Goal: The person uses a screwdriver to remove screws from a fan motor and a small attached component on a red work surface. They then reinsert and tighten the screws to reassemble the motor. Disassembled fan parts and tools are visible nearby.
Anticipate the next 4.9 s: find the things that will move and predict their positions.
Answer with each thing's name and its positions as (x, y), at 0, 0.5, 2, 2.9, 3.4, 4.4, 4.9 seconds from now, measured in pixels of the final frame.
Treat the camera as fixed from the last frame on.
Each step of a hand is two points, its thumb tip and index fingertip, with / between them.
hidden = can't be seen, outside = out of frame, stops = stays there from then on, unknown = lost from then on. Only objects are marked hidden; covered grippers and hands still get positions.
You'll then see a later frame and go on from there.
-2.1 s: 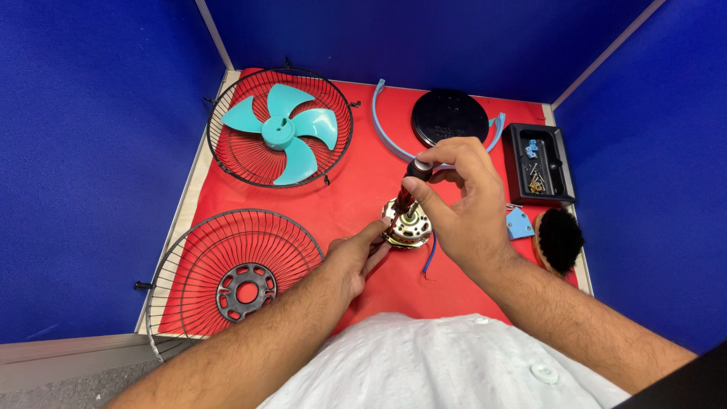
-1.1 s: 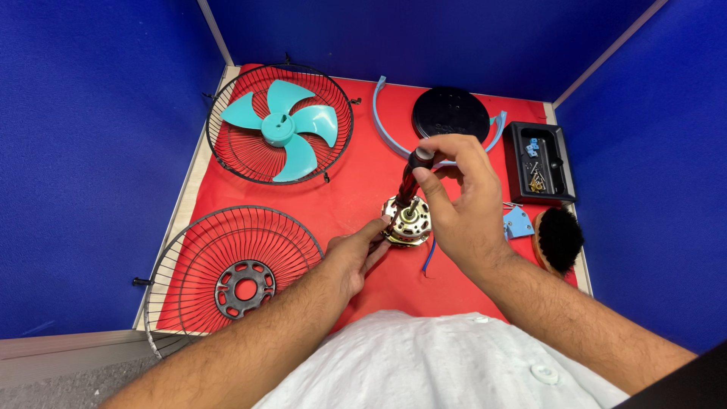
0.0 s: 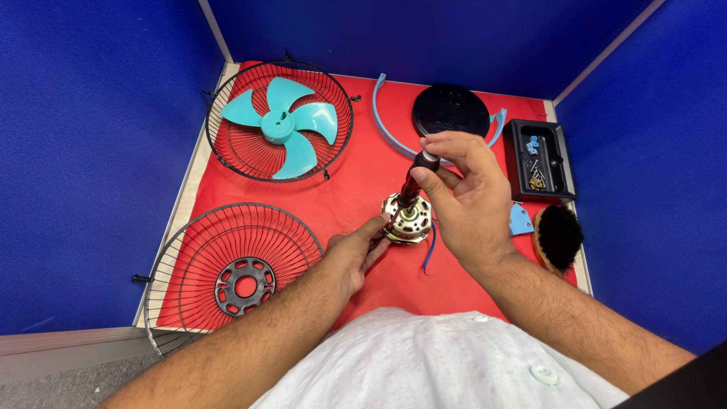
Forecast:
right hand: (415, 172)/(429, 148) (412, 167)/(431, 148) (425, 165)/(424, 138) (415, 168)/(416, 138) (413, 168)/(417, 140) (421, 166)/(426, 140) (412, 167)/(424, 151)

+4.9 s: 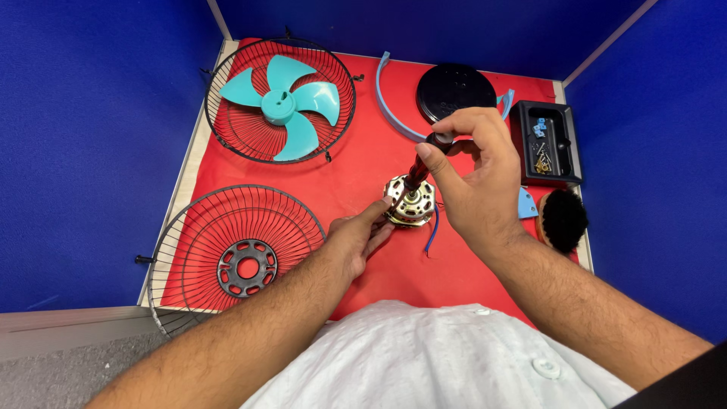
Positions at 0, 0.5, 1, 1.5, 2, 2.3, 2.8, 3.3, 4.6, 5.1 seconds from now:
left hand: (387, 202)/(386, 215) (388, 202)/(386, 215) (388, 201)/(387, 213) (389, 198)/(388, 210) (388, 198)/(389, 210) (388, 198)/(388, 210) (387, 198)/(388, 210) (387, 197)/(386, 210) (370, 210)/(384, 215) (372, 223)/(385, 217)
right hand: (420, 146)/(434, 129) (416, 145)/(437, 115) (409, 150)/(426, 130) (419, 141)/(433, 115) (427, 146)/(429, 114) (417, 149)/(439, 121) (422, 144)/(432, 116) (429, 144)/(436, 115) (431, 151)/(433, 122) (411, 163)/(421, 138)

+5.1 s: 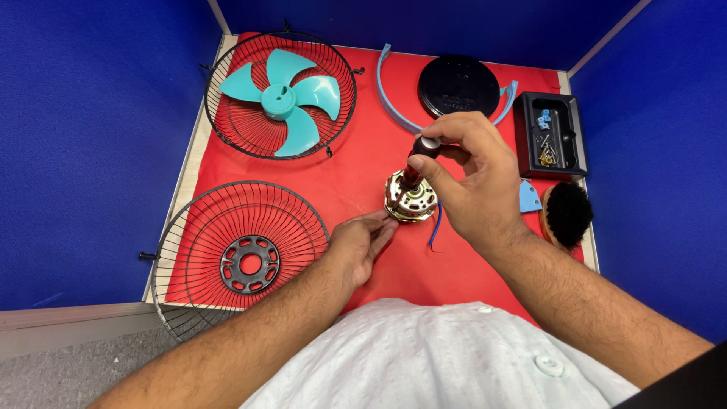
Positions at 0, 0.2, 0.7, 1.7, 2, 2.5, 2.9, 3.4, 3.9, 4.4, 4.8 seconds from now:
black and red screwdriver: (412, 175) (411, 175) (405, 182) (407, 182) (408, 171) (409, 176) (405, 177) (403, 172) (405, 171) (401, 172) (397, 181)
left hand: (376, 219)/(389, 213) (376, 222)/(389, 213) (377, 227)/(389, 215) (387, 233)/(391, 217) (387, 232)/(392, 216) stops
right hand: (415, 160)/(425, 135) (419, 162)/(416, 134) (408, 173)/(409, 147) (410, 172)/(419, 142) (409, 178)/(415, 138) (403, 163)/(419, 139) (397, 166)/(406, 140) (404, 158)/(404, 129) (407, 159)/(399, 130) (414, 157)/(399, 124) (401, 166)/(396, 136)

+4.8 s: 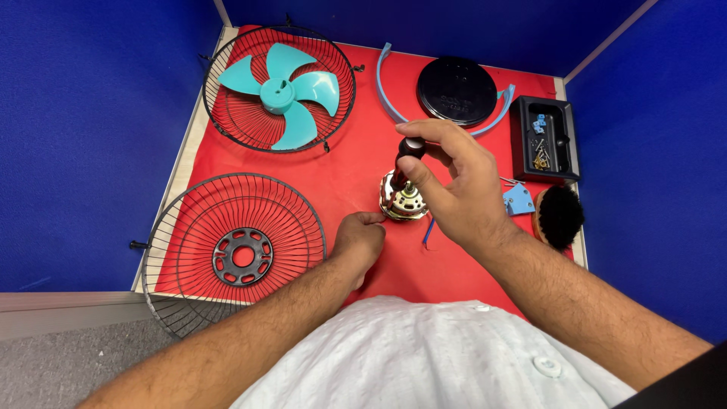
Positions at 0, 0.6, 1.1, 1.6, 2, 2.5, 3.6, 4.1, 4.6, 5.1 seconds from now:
black and red screwdriver: (400, 177) (398, 179) (431, 160) (493, 167) (487, 179) (463, 231) (460, 235) (462, 238) (463, 230) (459, 225)
metal fan motor with wires: (404, 195) (403, 196) (405, 192) (406, 187) (408, 186) (408, 183) (415, 186) (418, 189) (417, 183) (417, 183)
left hand: (380, 228)/(382, 218) (378, 232)/(380, 219) (380, 226)/(373, 211) (379, 200)/(388, 210) (382, 194)/(384, 206) (394, 205)/(393, 207) (389, 192)/(389, 198) (393, 199)/(390, 208) (406, 222)/(406, 226) (439, 229)/(435, 236)
right hand: (404, 163)/(401, 132) (400, 166)/(401, 140) (456, 145)/(463, 119) (540, 147)/(557, 125) (529, 164)/(544, 147) (504, 218)/(506, 216) (486, 226)/(497, 219) (483, 228)/(495, 217) (489, 230)/(511, 213) (447, 247)/(438, 237)

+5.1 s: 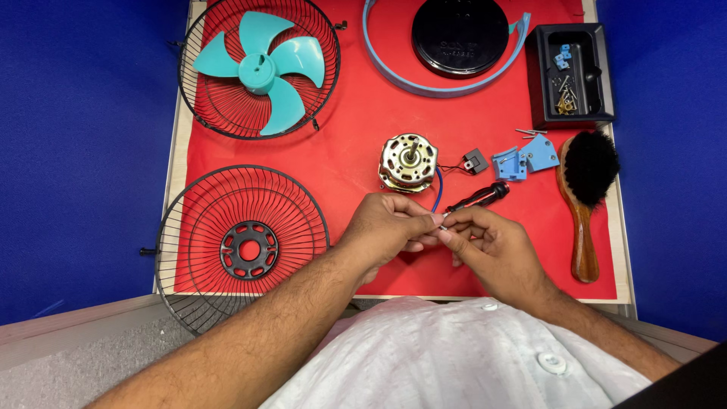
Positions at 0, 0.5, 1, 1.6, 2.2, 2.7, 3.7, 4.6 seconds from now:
black and red screwdriver: (466, 203) (466, 203) (466, 203) (466, 203) (466, 203) (466, 203) (483, 238) (518, 222)
long silver screw: (443, 228) (488, 190) (471, 219) (467, 237) (500, 217) (533, 140) hidden hidden
left hand: (438, 217)/(435, 223) (428, 238)/(416, 220) (400, 241)/(400, 229) (402, 249)/(394, 236) (401, 251)/(399, 243) (407, 256)/(404, 247) (401, 199)/(395, 207) (388, 197)/(377, 191)
right hand: (448, 235)/(438, 222) (495, 199)/(490, 200) (481, 224)/(477, 227) (474, 246)/(472, 245) (501, 224)/(501, 223) (539, 147)/(544, 139) (505, 241)/(502, 224) (523, 235)/(531, 224)

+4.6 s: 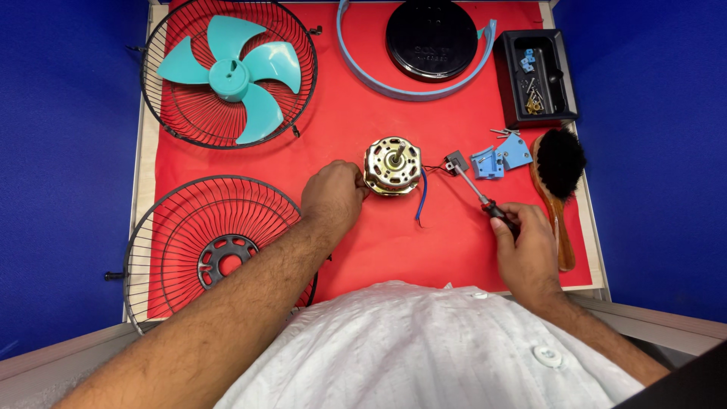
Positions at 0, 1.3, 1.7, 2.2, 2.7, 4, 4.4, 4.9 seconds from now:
black and red screwdriver: (491, 208) (487, 211) (487, 211) (483, 206) (483, 208) (475, 195) (480, 206) (439, 191)
metal fan motor with wires: (392, 167) (392, 167) (392, 167) (398, 164) (375, 163) (369, 176) (366, 183) (360, 186)
left hand: (366, 193)/(356, 187) (413, 186)/(420, 191) (395, 194)/(398, 195) (409, 194)/(378, 129) (393, 188)/(364, 140) (370, 217)/(366, 137) (378, 213)/(366, 141) (377, 217)/(364, 160)
right hand: (497, 222)/(504, 211) (499, 138)/(500, 132) (566, 90)/(573, 81) (474, 222)/(492, 201) (482, 223)/(490, 206) (492, 215)/(495, 194) (488, 203)/(495, 183) (456, 174)/(463, 165)

